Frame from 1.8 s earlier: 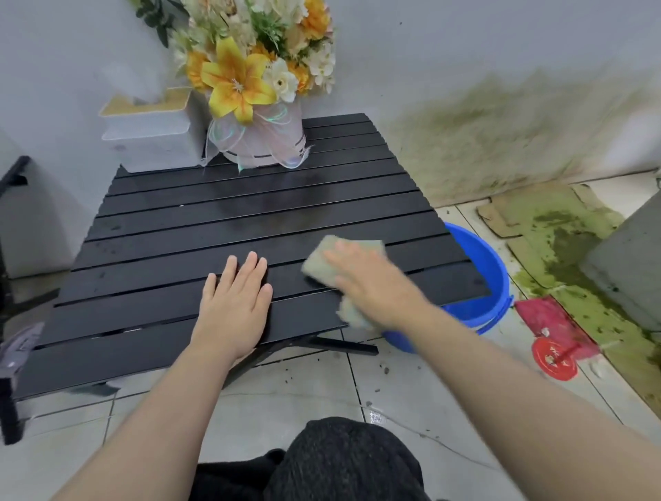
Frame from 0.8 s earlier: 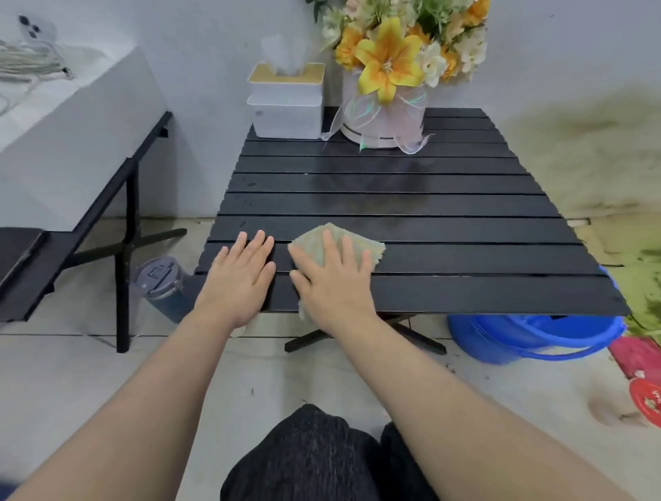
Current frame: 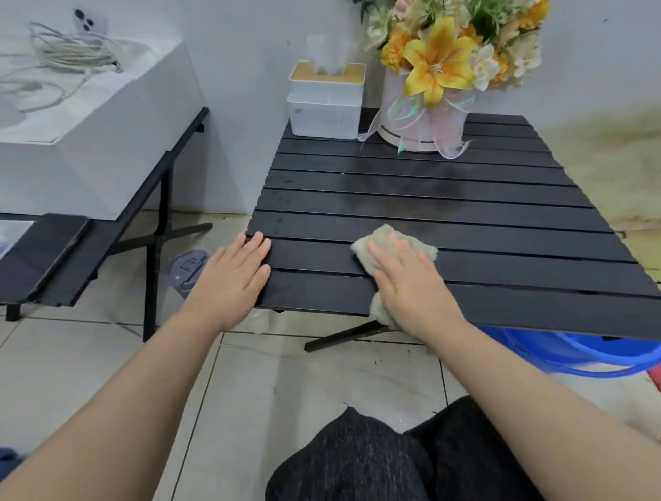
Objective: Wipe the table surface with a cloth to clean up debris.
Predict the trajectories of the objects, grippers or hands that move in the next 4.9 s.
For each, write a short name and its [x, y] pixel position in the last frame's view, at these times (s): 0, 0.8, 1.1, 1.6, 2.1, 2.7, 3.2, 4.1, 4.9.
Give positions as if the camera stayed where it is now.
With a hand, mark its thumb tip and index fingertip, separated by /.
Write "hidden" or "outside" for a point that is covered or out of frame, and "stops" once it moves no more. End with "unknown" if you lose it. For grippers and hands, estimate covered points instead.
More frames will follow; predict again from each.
pale green cloth: [393, 263] [276, 248] [401, 241] [329, 207] [398, 205] [379, 189] [508, 196] [436, 219] [486, 251]
left hand: [265, 264]/[266, 238] [220, 273]/[224, 244] [238, 251]/[240, 224] [282, 217]/[282, 193] [284, 215]/[285, 192] [299, 187]/[298, 169] [299, 187]/[299, 169] [354, 228]/[351, 204] [362, 233]/[359, 211]
right hand: [380, 265]/[369, 241] [246, 256]/[254, 225] [380, 250]/[382, 223] [304, 206]/[313, 182] [375, 202]/[384, 181] [363, 188]/[368, 166] [492, 184]/[494, 179] [410, 249]/[407, 218] [469, 277]/[454, 242]

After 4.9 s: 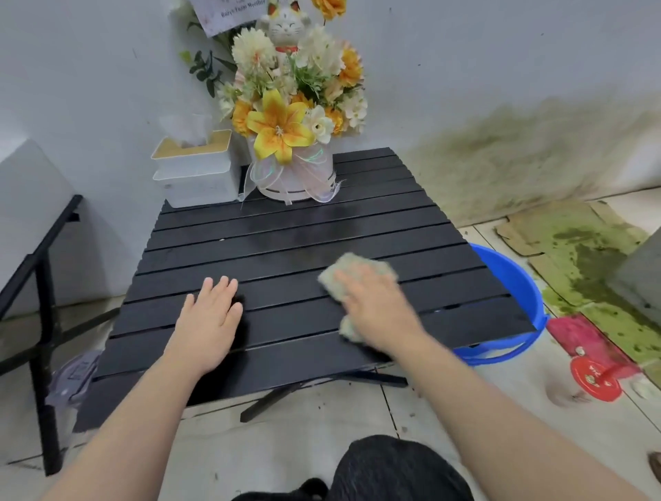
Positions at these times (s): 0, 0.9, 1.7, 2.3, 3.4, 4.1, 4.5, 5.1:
pale green cloth: [356, 286] [461, 283] [368, 293] [394, 228] [372, 229] [269, 243] [247, 251] [263, 238]
left hand: [235, 301]/[233, 277] [274, 332]/[269, 300] [283, 321]/[277, 292] [306, 245]/[299, 226] [245, 232]/[247, 220] [197, 246]/[195, 230] stops
right hand: [345, 315]/[330, 283] [436, 285]/[435, 267] [361, 298]/[348, 272] [382, 226]/[373, 210] [368, 221]/[357, 207] [233, 219]/[234, 218] [204, 227]/[202, 220] [229, 226]/[233, 231]

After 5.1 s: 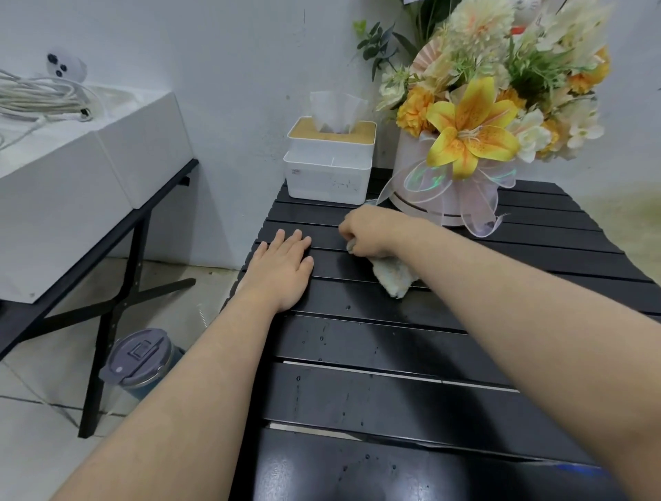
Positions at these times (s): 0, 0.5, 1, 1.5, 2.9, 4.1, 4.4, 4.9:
pale green cloth: [388, 269] [428, 286] [409, 283] [572, 307] [543, 423] [645, 454] [646, 438] outside
left hand: [307, 255]/[307, 234] [303, 252]/[307, 233] [286, 274]/[283, 247] [286, 273]/[285, 247] [217, 395]/[226, 345] [348, 408]/[341, 357] [465, 422]/[450, 368] [465, 417]/[454, 362]
right hand: [350, 241]/[354, 249] [400, 247]/[402, 246] [342, 260]/[342, 241] [559, 286]/[559, 267] [517, 417]/[501, 375] [636, 462]/[593, 400] [638, 454]/[595, 398] outside

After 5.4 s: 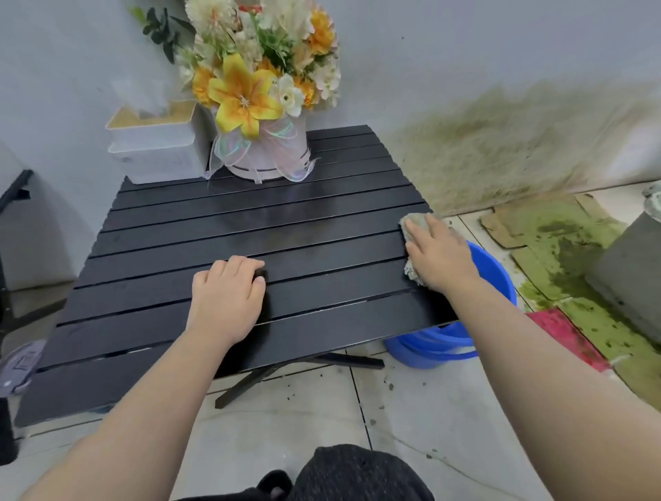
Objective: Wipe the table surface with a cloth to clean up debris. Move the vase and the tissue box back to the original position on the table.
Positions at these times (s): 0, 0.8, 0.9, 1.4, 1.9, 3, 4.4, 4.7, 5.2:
pale green cloth: [421, 243] [337, 222] [314, 228] [319, 199] [350, 223] [430, 285] [419, 254] stops
pink vase with flower arrangement: [256, 105] [256, 105] [256, 105] [256, 105] [256, 105] [256, 105] [341, 91] stops
left hand: [255, 274]/[261, 260] [254, 246]/[252, 224] [254, 239]/[251, 219] [261, 220]/[257, 201] [261, 220]/[257, 202] [359, 265]/[358, 249] [302, 103]/[310, 107] [233, 167]/[242, 170] [101, 130]/[97, 135]
right hand: [413, 241]/[410, 220] [322, 232]/[321, 210] [301, 233]/[291, 217] [302, 213]/[301, 190] [339, 228]/[331, 215] [415, 240]/[409, 242] [377, 97]/[362, 99] [345, 161]/[342, 159] [182, 115]/[190, 118]

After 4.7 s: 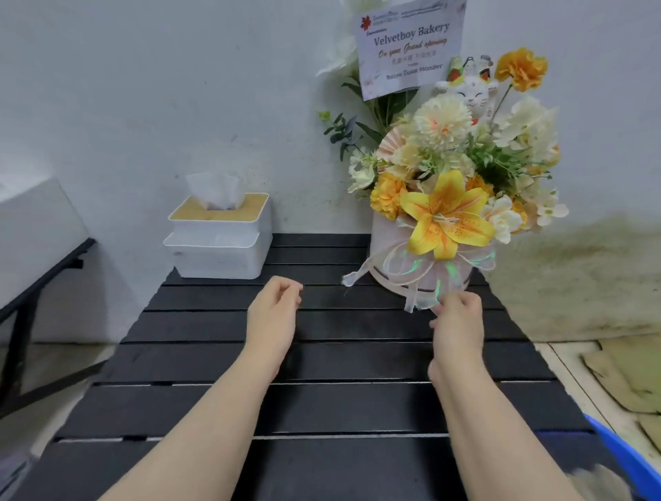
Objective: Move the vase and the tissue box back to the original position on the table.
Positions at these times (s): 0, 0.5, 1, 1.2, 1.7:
white tissue box with wooden lid: [220, 237] [220, 237] [240, 268] [266, 282] [442, 324]
left hand: [294, 288]/[305, 292] [160, 224]/[157, 225] [174, 249]/[195, 249] [197, 263]/[220, 254] [390, 305]/[394, 286]
right hand: [442, 302]/[438, 299] [249, 219]/[258, 218] [279, 234]/[277, 239] [310, 252]/[300, 254] [562, 303]/[492, 302]

